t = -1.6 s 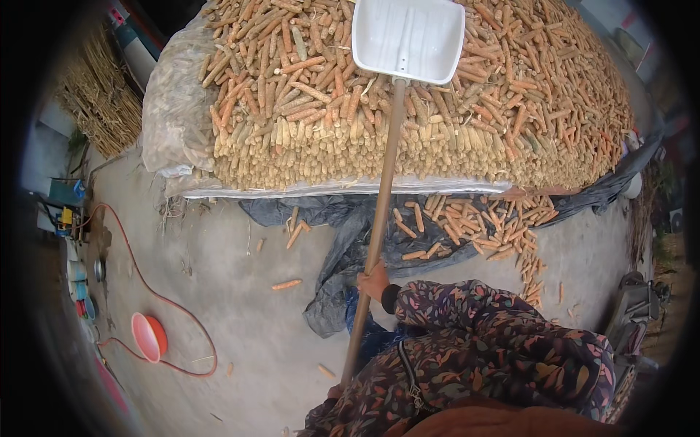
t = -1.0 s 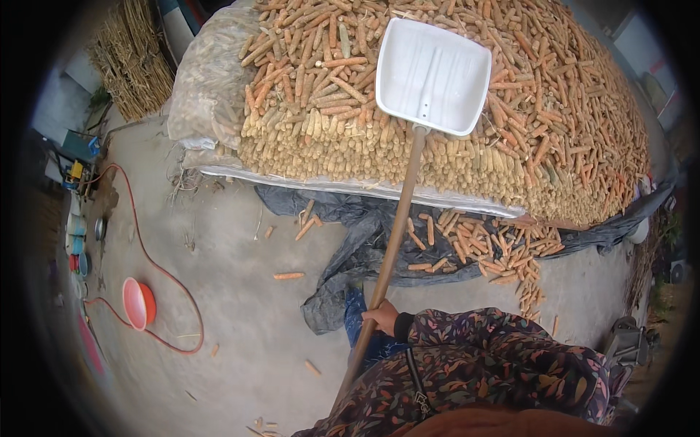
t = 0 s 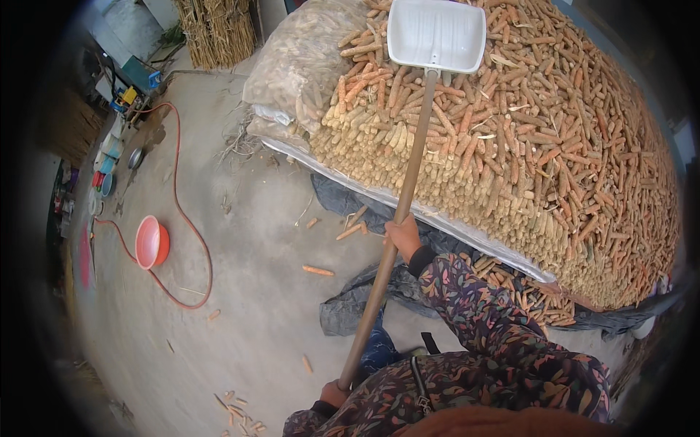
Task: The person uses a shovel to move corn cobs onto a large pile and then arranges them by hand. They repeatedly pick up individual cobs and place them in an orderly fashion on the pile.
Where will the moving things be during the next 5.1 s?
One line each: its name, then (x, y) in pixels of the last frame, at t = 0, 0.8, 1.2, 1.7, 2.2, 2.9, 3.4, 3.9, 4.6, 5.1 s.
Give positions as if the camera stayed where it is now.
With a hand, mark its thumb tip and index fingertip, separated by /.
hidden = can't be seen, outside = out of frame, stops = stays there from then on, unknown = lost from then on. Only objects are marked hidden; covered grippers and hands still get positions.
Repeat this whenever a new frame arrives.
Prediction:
white shovel with wooden handle: (419, 142) (384, 165) (470, 191) (542, 353) outside outside outside outside outside outside
left hand: (359, 390)/(348, 389) (356, 409)/(350, 408) (341, 401)/(335, 398) (316, 344)/(312, 337) (390, 273)/(395, 272) (492, 280)/(496, 281) (525, 336)/(540, 343) (576, 404)/(581, 419) unknown
right hand: (387, 226)/(397, 224) (359, 263)/(369, 255) (405, 304)/(408, 300) (478, 350)/(474, 355) (451, 411)/(448, 412) (439, 416)/(436, 416) (450, 429)/(447, 429) outside outside outside

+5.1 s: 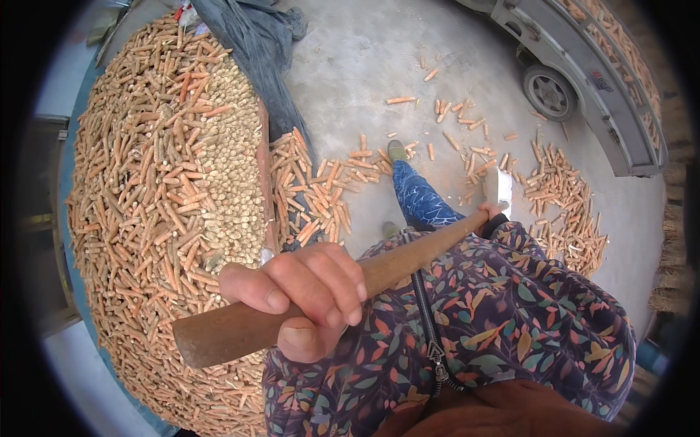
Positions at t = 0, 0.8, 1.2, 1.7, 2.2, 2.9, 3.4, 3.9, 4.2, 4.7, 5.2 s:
white shovel with wooden handle: (448, 235) (363, 67) (314, 45) (259, 23) (254, 10) outside outside outside (257, 2) stops
left hand: (288, 340)/(266, 301) outside (212, 10)/(214, 16) (160, 35)/(164, 43) (187, 4)/(187, 9) (232, 83)/(235, 85) (273, 118)/(278, 126) (255, 129)/(258, 137) (229, 149)/(228, 164) (221, 143)/(210, 161) (219, 137)/(210, 152)
right hand: (477, 204)/(474, 209) (452, 175)/(449, 183) (453, 146)/(450, 155) (427, 84)/(425, 91) (399, 61)/(396, 68) (353, 12)/(346, 16) (329, 11)/(323, 18) (304, 7)/(299, 16) (287, 26)/(294, 35) (341, 30)/(346, 31) (301, 52)/(307, 52)

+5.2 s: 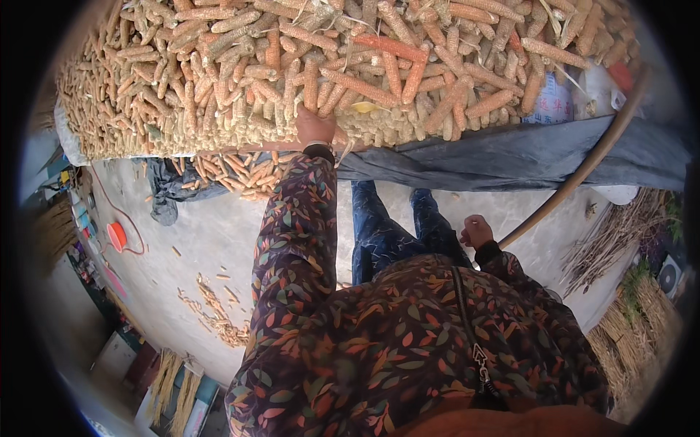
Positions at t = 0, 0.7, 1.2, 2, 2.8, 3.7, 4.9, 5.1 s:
long tan-orange corn cob: (311, 85) (330, 43) (354, 51) (353, 52) (353, 52) (360, 51) (350, 69) (350, 69)
orange corn cob: (359, 87) (378, 64) (373, 63) (377, 57) (374, 59) (392, 75) stops
brownish corn cob: (448, 104) (448, 104) (448, 104) (448, 104) (448, 104) (448, 104) (453, 100) (451, 118)
left hand: (330, 113)/(304, 104) (347, 87)/(324, 60) (351, 90)/(331, 68) (330, 85)/(320, 79) (344, 57)/(324, 40) (363, 81)/(345, 73) (430, 113)/(417, 115) (432, 107)/(417, 112)
right hand: (465, 218)/(466, 218) (380, 97)/(394, 90) (371, 105)/(386, 75) (368, 98)/(377, 79) (372, 106)/(369, 85) (379, 124)/(390, 105) (432, 118)/(454, 114) (439, 143)/(455, 130)

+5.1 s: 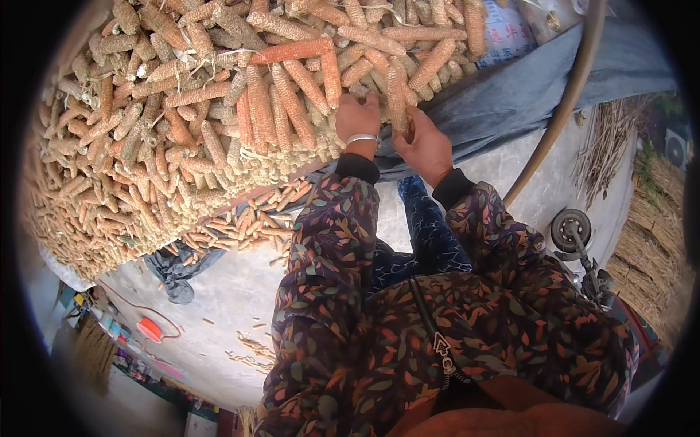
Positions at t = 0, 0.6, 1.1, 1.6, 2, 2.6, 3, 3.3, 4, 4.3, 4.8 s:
brownish corn cob: (397, 101) (385, 98) (377, 93) (382, 106) stops
pale orange corn cob: (432, 63) (432, 63) (432, 63) (436, 68) (415, 58) (413, 67) (411, 74) stops
pale pinkish corn cob: (372, 40) (372, 40) (372, 40) (372, 40) (372, 40) (366, 37) (424, 68) (413, 61) (427, 73) stops
left hand: (372, 95)/(360, 108) (369, 93)/(351, 94) (368, 97)/(351, 86) (368, 96)/(350, 86) (369, 96)/(354, 85) (373, 96)/(353, 87) (369, 97)/(352, 90) (368, 96)/(350, 89) (420, 89)/(411, 73) (438, 67)/(440, 54) (437, 71)/(444, 63)
right hand: (395, 134)/(408, 110) (395, 122)/(401, 107) (386, 113)/(392, 104) (413, 101)/(415, 92) (413, 99)/(407, 80) (386, 50)/(387, 37) (427, 96)/(438, 91) (421, 83)/(428, 80) (458, 88)/(463, 75) (449, 83)/(457, 80) (465, 77)/(473, 81)

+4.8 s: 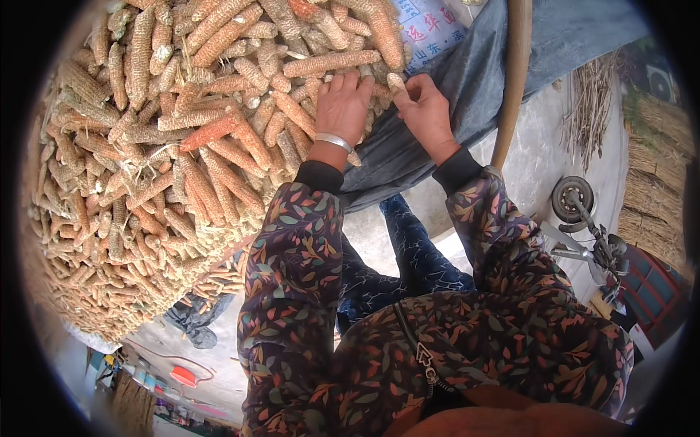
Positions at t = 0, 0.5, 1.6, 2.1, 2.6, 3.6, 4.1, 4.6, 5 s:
long slender tan corn cob: (331, 62) (331, 62) (340, 77) stops
thick peach corn cob: (386, 35) (386, 35) (386, 35) (382, 30) (388, 72) stops
left hand: (362, 96)/(368, 84) (364, 103)/(366, 89) (339, 92)/(326, 92) (356, 83)/(334, 85) (354, 84)/(333, 87) (267, 136)/(245, 138) (280, 166)/(267, 171) (304, 162)/(287, 163) (308, 149)/(297, 151)
right hand: (394, 93)/(406, 93) (368, 76)/(380, 74) (354, 104)/(366, 95) (381, 57)/(400, 42) (408, 108)/(414, 97) (373, 149)/(376, 130) (287, 151)/(286, 129) (298, 124)/(285, 107) (317, 108)/(294, 101)

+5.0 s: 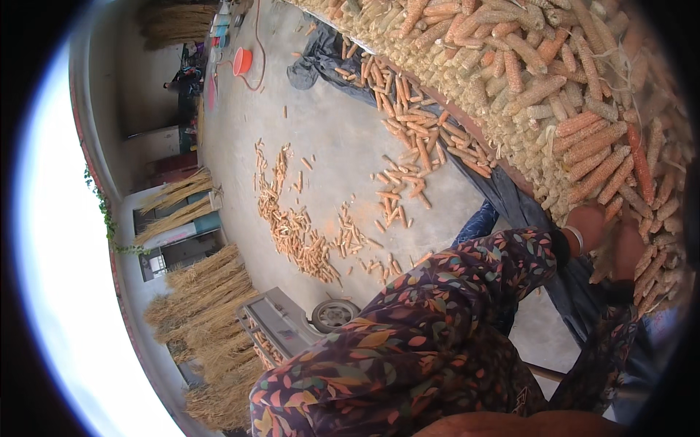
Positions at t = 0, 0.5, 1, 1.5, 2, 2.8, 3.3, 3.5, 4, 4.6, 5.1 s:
brownish corn cob: (616, 249) (616, 249) (616, 249) (619, 236) (623, 230) (619, 225) (619, 223) (616, 227) hidden hidden hidden
left hand: (602, 229)/(597, 216) (589, 231)/(588, 217) (610, 224)/(608, 209) (588, 274)/(607, 243) (588, 256)/(608, 242) (597, 242)/(611, 230) (604, 251)/(616, 231) (609, 264)/(615, 240) (631, 234)/(636, 223) (638, 225)/(640, 218) (625, 237)/(633, 236)
right hand: (621, 226)/(625, 202) (618, 248)/(622, 226) (633, 249)/(638, 226) (625, 253)/(630, 232) (626, 256)/(630, 238) (637, 290)/(646, 272) (647, 289)/(657, 280) (655, 287)/(666, 282) (583, 263)/(587, 266) (587, 259)/(586, 257) (597, 256)/(600, 253)

